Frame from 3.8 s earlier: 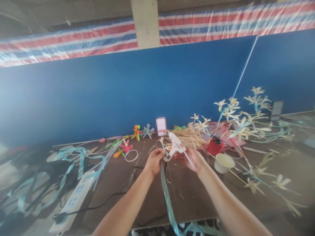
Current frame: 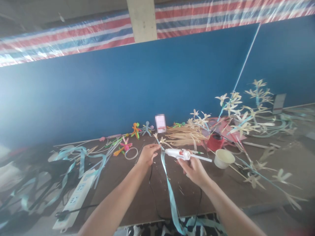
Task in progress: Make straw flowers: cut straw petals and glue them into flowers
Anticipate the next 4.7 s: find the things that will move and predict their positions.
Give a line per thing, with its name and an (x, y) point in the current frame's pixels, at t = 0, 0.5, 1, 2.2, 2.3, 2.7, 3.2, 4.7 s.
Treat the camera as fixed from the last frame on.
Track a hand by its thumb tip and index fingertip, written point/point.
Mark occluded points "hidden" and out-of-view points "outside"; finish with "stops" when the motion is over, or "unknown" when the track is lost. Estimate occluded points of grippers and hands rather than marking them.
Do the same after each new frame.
white hot glue gun: (179, 154) (229, 150) (242, 159) (215, 150) (198, 153) (195, 153) (196, 156) (196, 156)
light blue ribbon: (171, 195) (172, 191) (176, 192) (178, 192) (171, 191) (161, 192) (162, 194) (175, 191)
right hand: (181, 160)/(180, 160) (226, 151)/(222, 150) (243, 163)/(243, 159) (213, 154)/(211, 152) (202, 156)/(201, 153) (194, 157)/(197, 155) (200, 163)/(198, 158) (163, 147)/(163, 148)

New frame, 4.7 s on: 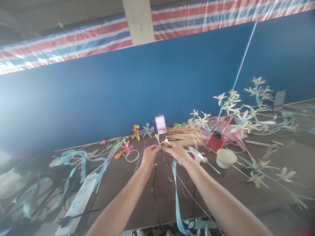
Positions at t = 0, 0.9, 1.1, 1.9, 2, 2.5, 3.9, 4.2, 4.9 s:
straw flower sprig on wire stem: (161, 144) (161, 145) (161, 145) (159, 144) (158, 144) (157, 143) (91, 130) (104, 137) (149, 139)
light blue ribbon: (177, 193) (183, 197) (183, 197) (181, 195) (182, 194) (184, 196) (156, 173) (169, 162) (168, 169)
left hand: (161, 147)/(161, 147) (163, 149)/(163, 148) (164, 150)/(163, 149) (162, 149)/(161, 149) (162, 149)/(161, 149) (162, 147)/(161, 148) (96, 129)/(95, 129) (106, 137)/(105, 137) (150, 142)/(151, 143)

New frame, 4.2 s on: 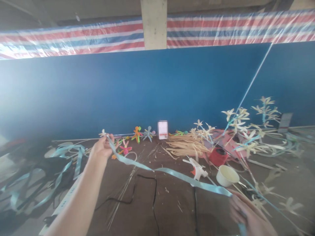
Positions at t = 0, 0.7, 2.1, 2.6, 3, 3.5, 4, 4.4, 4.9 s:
straw flower sprig on wire stem: (106, 136) (152, 145) (157, 152) (160, 149) (161, 147) (160, 148) stops
light blue ribbon: (170, 172) (170, 180) (170, 179) stops
left hand: (108, 135)/(107, 136) (154, 149)/(154, 150) (158, 158)/(160, 158) (160, 158)/(162, 153) (161, 155)/(162, 152) (160, 154)/(160, 153) (160, 155)/(162, 154) (160, 154)/(160, 155) (160, 151)/(161, 153)
right hand: (225, 194)/(220, 187) (158, 151)/(154, 153) (160, 161)/(163, 163) (162, 156)/(164, 158) (162, 154)/(163, 157) (161, 154)/(161, 156) (162, 154)/(161, 157) (164, 154)/(164, 156) (165, 153)/(165, 155)

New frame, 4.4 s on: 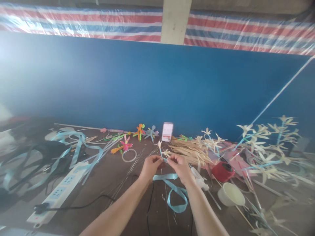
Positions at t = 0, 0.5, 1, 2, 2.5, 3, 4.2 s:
straw flower sprig on wire stem: (162, 154) (162, 152) (159, 151) (163, 153) (164, 155) (161, 154) (153, 151)
light blue ribbon: (173, 189) (174, 188) (174, 188) (173, 190) (175, 193) (176, 192) (163, 175)
left hand: (164, 158)/(163, 160) (164, 155)/(164, 158) (161, 155)/(161, 157) (165, 160)/(166, 160) (168, 163)/(168, 161) (163, 161)/(163, 158) (147, 156)/(150, 154)
right hand: (168, 160)/(168, 162) (170, 159)/(168, 161) (172, 160)/(170, 159) (167, 159)/(166, 162) (169, 160)/(167, 159) (170, 164)/(168, 165) (166, 201)/(166, 189)

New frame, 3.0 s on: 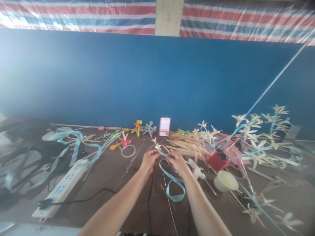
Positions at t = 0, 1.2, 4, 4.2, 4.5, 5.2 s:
straw flower sprig on wire stem: (158, 148) (151, 146) (151, 140) (151, 140) (151, 140) hidden
light blue ribbon: (173, 182) (161, 167) (142, 148) stops
long straw strip: hidden hidden hidden hidden (197, 143) (176, 156)
left hand: (161, 154)/(161, 151) (145, 151)/(148, 149) unknown
right hand: (167, 157)/(166, 157) (164, 191)/(165, 180) (195, 150)/(197, 149) unknown

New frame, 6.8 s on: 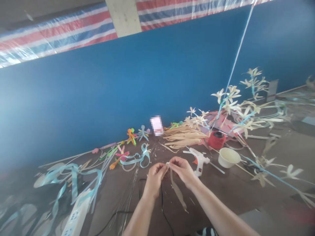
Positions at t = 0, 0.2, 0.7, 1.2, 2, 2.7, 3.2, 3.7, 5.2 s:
long straw strip: (175, 186) (176, 186) (178, 189) (180, 194) (174, 167) (166, 160) (169, 160) (170, 157) (170, 152)
short folded straw piece: hidden hidden hidden hidden hidden (165, 172) (159, 178) (162, 177) (170, 168)
left hand: (167, 166)/(169, 170) (170, 169)/(171, 170) (168, 170)/(170, 175) (169, 175)/(168, 179) (158, 173)/(159, 175) (168, 178)/(172, 176) (162, 182)/(164, 183) (164, 181)/(165, 183) (171, 176)/(173, 177)
right hand: (170, 164)/(171, 167) (171, 164)/(172, 167) (170, 165)/(170, 169) (169, 167)/(172, 171) (177, 162)/(175, 163) (172, 178)/(171, 177) (169, 181)/(171, 186) (171, 170)/(169, 163) (251, 175)/(250, 177)

